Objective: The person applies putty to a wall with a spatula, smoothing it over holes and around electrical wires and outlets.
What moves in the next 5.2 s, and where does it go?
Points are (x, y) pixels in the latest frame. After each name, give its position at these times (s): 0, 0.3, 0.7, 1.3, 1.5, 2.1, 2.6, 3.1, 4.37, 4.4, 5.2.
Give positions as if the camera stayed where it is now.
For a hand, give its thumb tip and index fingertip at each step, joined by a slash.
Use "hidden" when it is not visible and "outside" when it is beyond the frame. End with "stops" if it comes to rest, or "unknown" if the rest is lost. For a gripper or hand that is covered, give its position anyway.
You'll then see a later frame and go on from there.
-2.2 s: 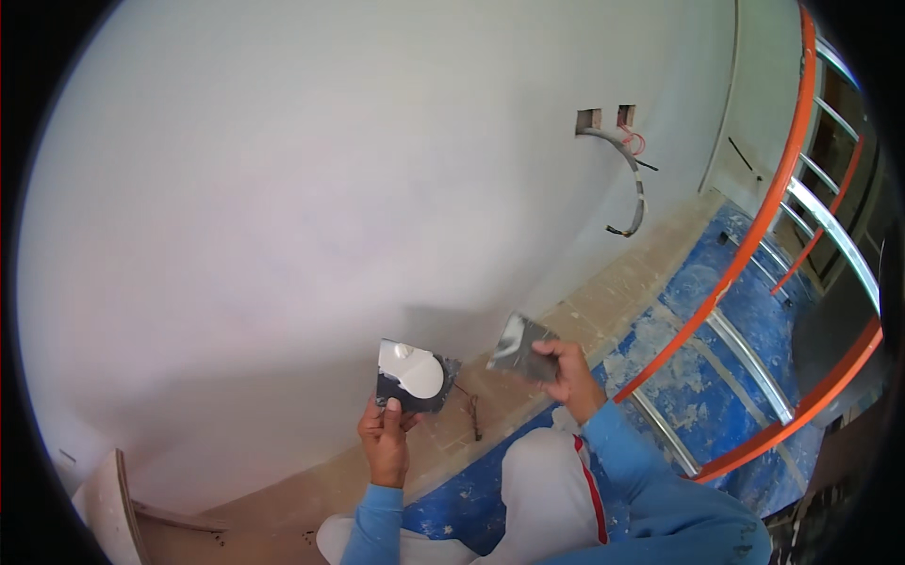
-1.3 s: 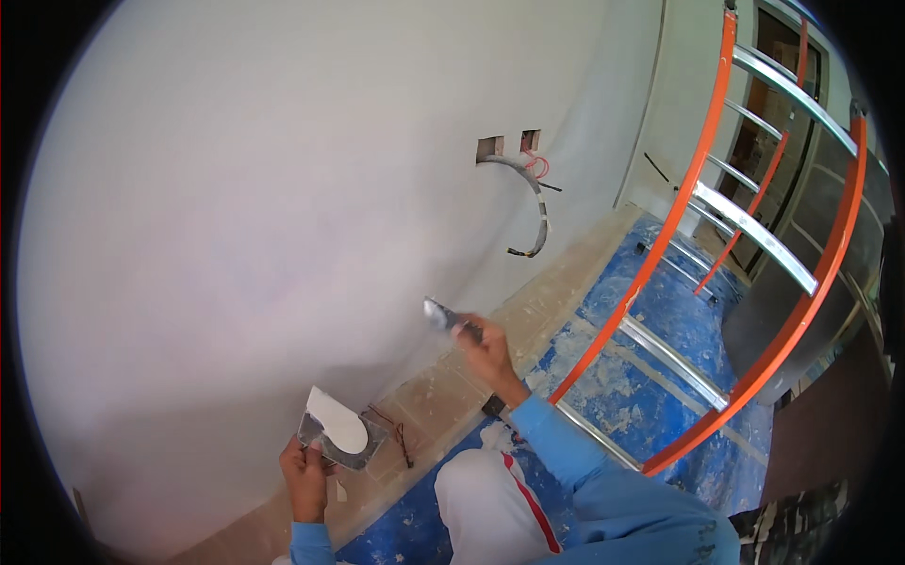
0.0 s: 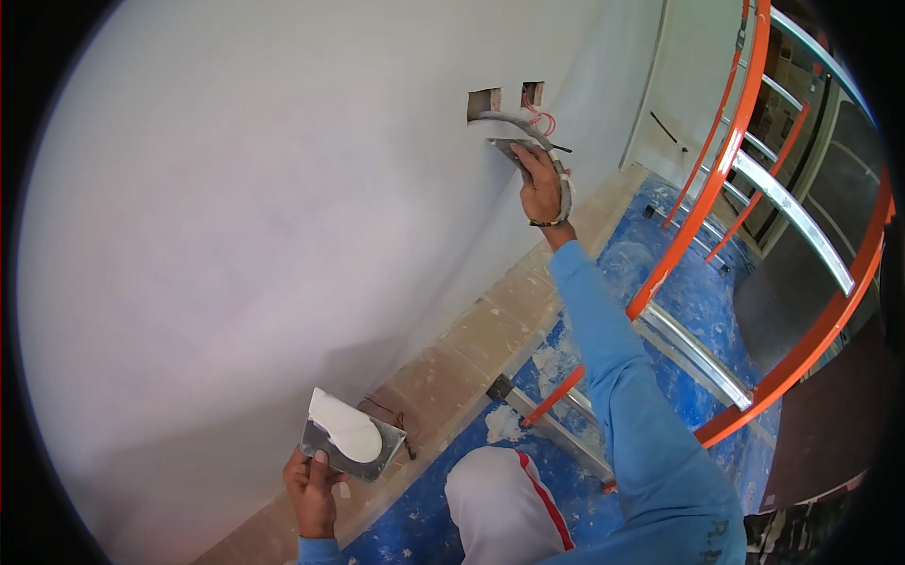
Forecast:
metal scraper plate heaped with putty: (351, 435) (353, 434) (351, 436) (352, 438) (345, 441) (322, 450) (307, 451) (326, 450) (337, 441) (337, 438) (296, 419)
metal putty scraper blade: (515, 154) (519, 141) (515, 138) (486, 181) (471, 210) (427, 291) (393, 343) (388, 371) (400, 386) (407, 372) (411, 445)
left hand: (320, 449)/(326, 442) (323, 451)/(330, 445) (322, 453)/(328, 442) (315, 455)/(324, 442) (306, 461)/(314, 446) (284, 471)/(291, 453) (271, 473)/(274, 455) (293, 464)/(300, 444) (298, 453)/(305, 436) (296, 452)/(302, 435) (279, 445)/(280, 432)
right hand: (528, 169)/(516, 142) (533, 164)/(521, 135) (526, 161)/(517, 134) (491, 202)/(484, 178) (472, 232)/(468, 204) (427, 313)/(424, 280) (389, 366)/(387, 335) (403, 381)/(382, 366) (412, 378)/(402, 377) (415, 366)/(406, 362) (437, 440)/(403, 444)

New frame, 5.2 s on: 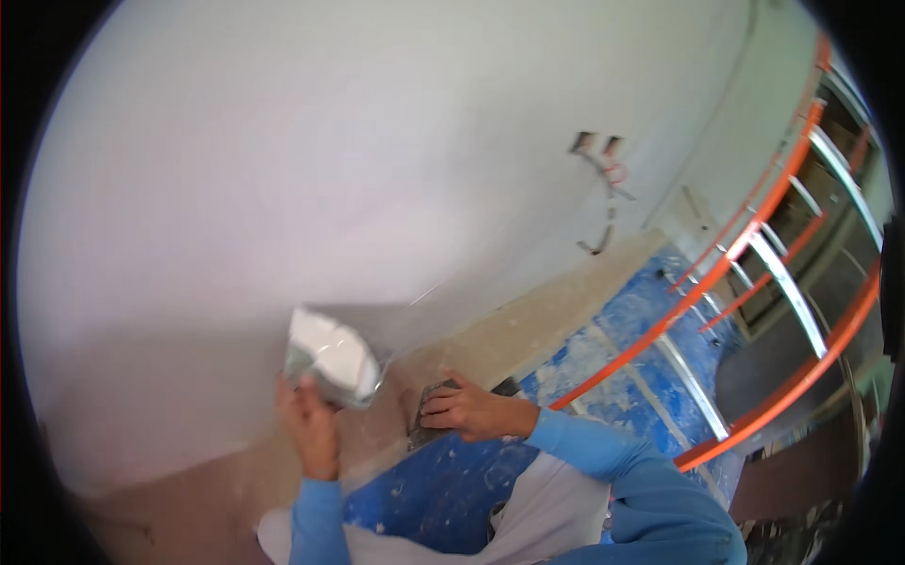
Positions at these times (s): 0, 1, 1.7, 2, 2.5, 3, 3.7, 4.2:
metal scraper plate heaped with putty: (334, 357) (384, 385) (384, 399) (358, 406) (302, 404) (308, 407) (376, 401) (369, 395)
metal putty scraper blade: (431, 412) (574, 180) (554, 188) (517, 233) (443, 295) (390, 340) (409, 376) (411, 395)
left hand: (308, 379)/(309, 367) (337, 386)/(343, 373) (334, 406)/(340, 384) (305, 416)/(312, 389) (251, 415)/(259, 387) (261, 411)/(273, 391) (335, 394)/(344, 382) (350, 408)/(364, 380)
right hand: (457, 413)/(425, 409) (571, 212)/(573, 171) (545, 218)/(550, 178) (506, 257)/(514, 218) (432, 328)/(441, 283) (380, 362)/(390, 324) (425, 402)/(399, 371) (426, 386)/(411, 367)

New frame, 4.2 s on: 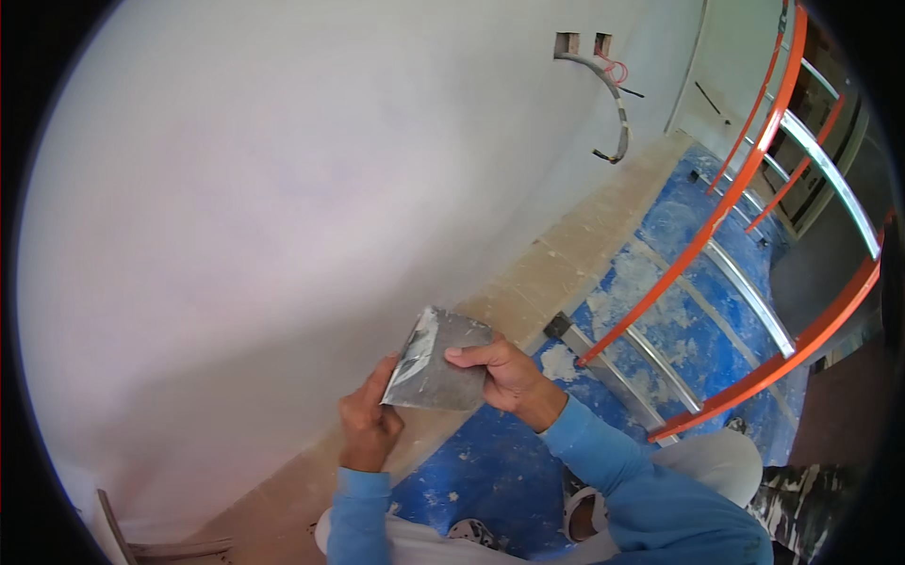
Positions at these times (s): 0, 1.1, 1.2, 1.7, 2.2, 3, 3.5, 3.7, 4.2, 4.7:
metal scraper plate heaped with putty: (400, 370) (430, 369) (431, 368) (428, 367) (401, 369) (339, 379) (397, 373) (413, 381) (393, 384) (338, 389)
metal putty scraper blade: (441, 360) (555, 85) (550, 84) (539, 90) (491, 189) (398, 320) (442, 342) (531, 175) (544, 89) (413, 261)
left hand: (384, 387)/(390, 356) (395, 373)/(404, 372) (394, 372)/(403, 372) (389, 375)/(399, 377) (353, 383)/(367, 377) (299, 400)/(308, 384) (363, 380)/(371, 361) (367, 381)/(379, 362) (344, 391)/(355, 374) (284, 400)/(296, 386)
right hand: (455, 348)/(437, 330) (563, 118)/(557, 79) (562, 114)/(553, 76) (546, 125)/(538, 85) (489, 225)/(486, 178) (407, 348)/(395, 305) (470, 354)/(436, 334) (527, 191)/(525, 191) (544, 109)/(539, 91) (412, 294)/(415, 247)

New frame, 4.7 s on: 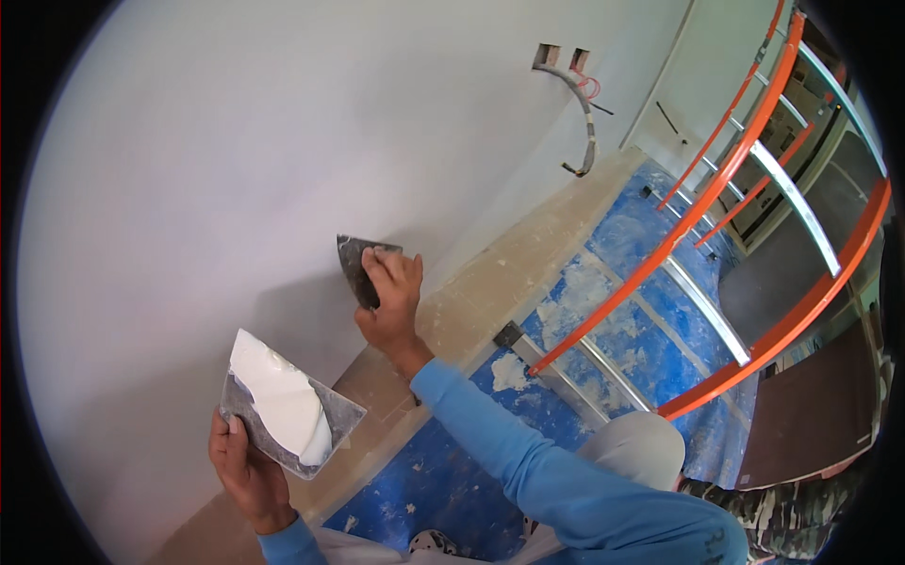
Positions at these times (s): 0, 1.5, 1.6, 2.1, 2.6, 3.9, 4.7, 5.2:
metal scraper plate heaped with putty: (287, 405) (315, 377) (318, 377) (349, 408) (377, 397) (406, 369) (417, 369) (431, 367)
metal putty scraper blade: (365, 267) (400, 382) (396, 384) (402, 381) (414, 377) (446, 439) (450, 429) (474, 419)
left hand: (231, 417)/(243, 401) (290, 413)/(281, 383) (293, 413)/(282, 381) (326, 424)/(337, 400) (335, 406)/(337, 385) (367, 390)/(362, 387) (380, 383)/(385, 391) outside
right hand: (363, 302)/(368, 252) (427, 370)/(397, 361) (422, 372)/(390, 362) (411, 381)/(389, 361) (433, 404)/(402, 362) (447, 430)/(433, 418) (455, 400)/(446, 398) (478, 382)/(473, 384)

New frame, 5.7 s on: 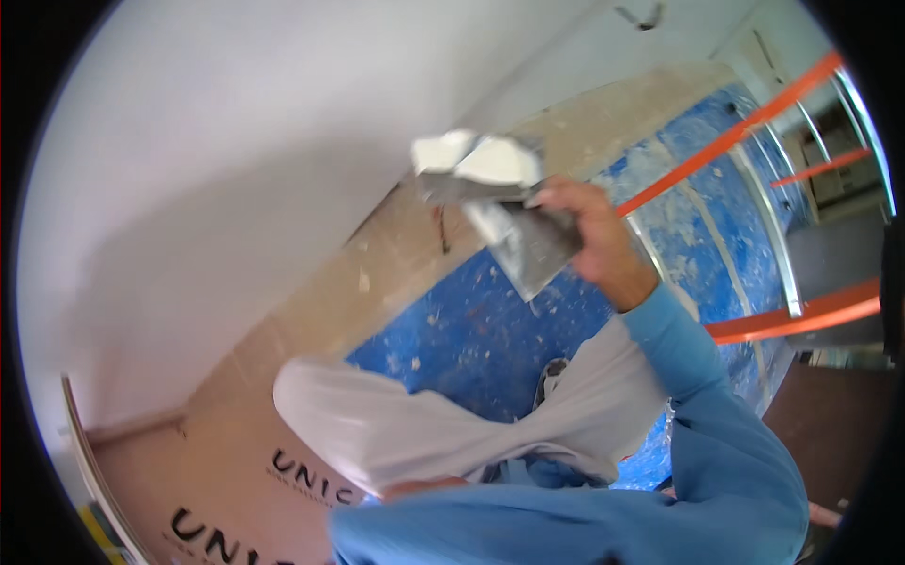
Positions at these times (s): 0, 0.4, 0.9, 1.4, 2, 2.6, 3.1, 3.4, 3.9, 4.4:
metal scraper plate heaped with putty: (477, 168) (484, 162) (463, 167) (487, 154) (419, 165) (428, 154) (474, 208) (463, 221) (461, 177) (409, 172)
metal putty scraper blade: (525, 244) (515, 241) (507, 255) (531, 234) (574, 177) (543, 192) (530, 193) (555, 141) (515, 149) (541, 126)
left hand: (481, 548)/(525, 536) (451, 561)/(485, 559) outside (453, 207)/(448, 199) (388, 187)/(392, 170) (397, 191)/(392, 163) (461, 229)/(468, 182) (437, 229)/(442, 204) (429, 184)/(435, 155) (371, 187)/(375, 172)
right hand: (564, 196)/(548, 194) (569, 197)/(562, 161) (537, 212)/(527, 207) (539, 201)/(537, 205) (592, 188)/(573, 165) (565, 201)/(551, 194) (551, 208)/(535, 192) (570, 179)/(562, 153) (557, 193)/(495, 151) (583, 167)/(537, 120)

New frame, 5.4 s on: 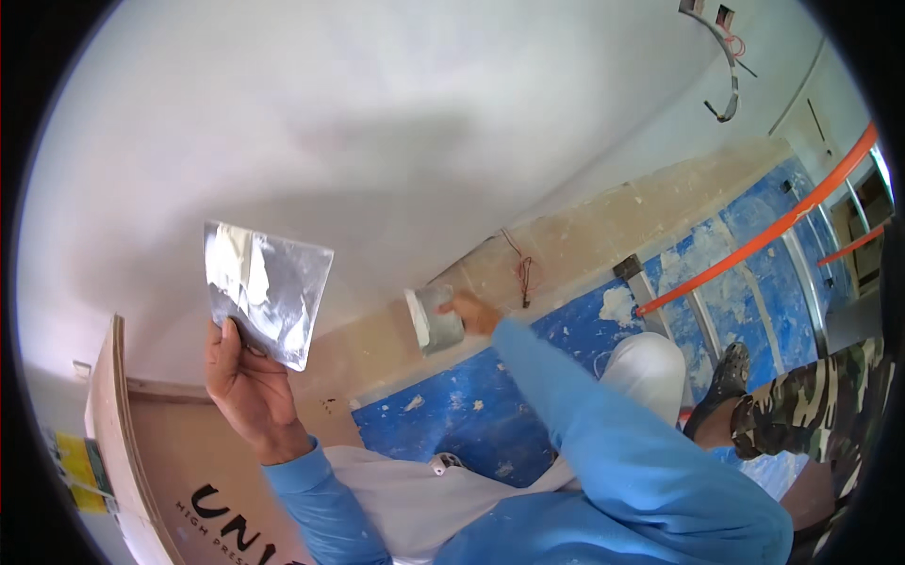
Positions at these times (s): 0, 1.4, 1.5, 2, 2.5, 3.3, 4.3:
metal scraper plate heaped with putty: (263, 291) (278, 317) (276, 323) (294, 318) (288, 314) (306, 309) (304, 311)
metal putty scraper blade: (436, 318) (404, 321) (399, 322) (386, 314) (413, 318) (402, 308) (412, 314)
left hand: (223, 323)/(228, 288) (243, 334)/(248, 304) (241, 339)/(246, 308) (251, 337)/(255, 306) (250, 331)/(256, 299) (263, 324)/(269, 293) (263, 323)/(270, 293)
right hand: (437, 306)/(432, 303) (405, 321)/(407, 319) (402, 321)/(406, 317) (387, 318)/(393, 311) (409, 321)/(415, 316) (397, 310)/(401, 305) (413, 312)/(418, 311)

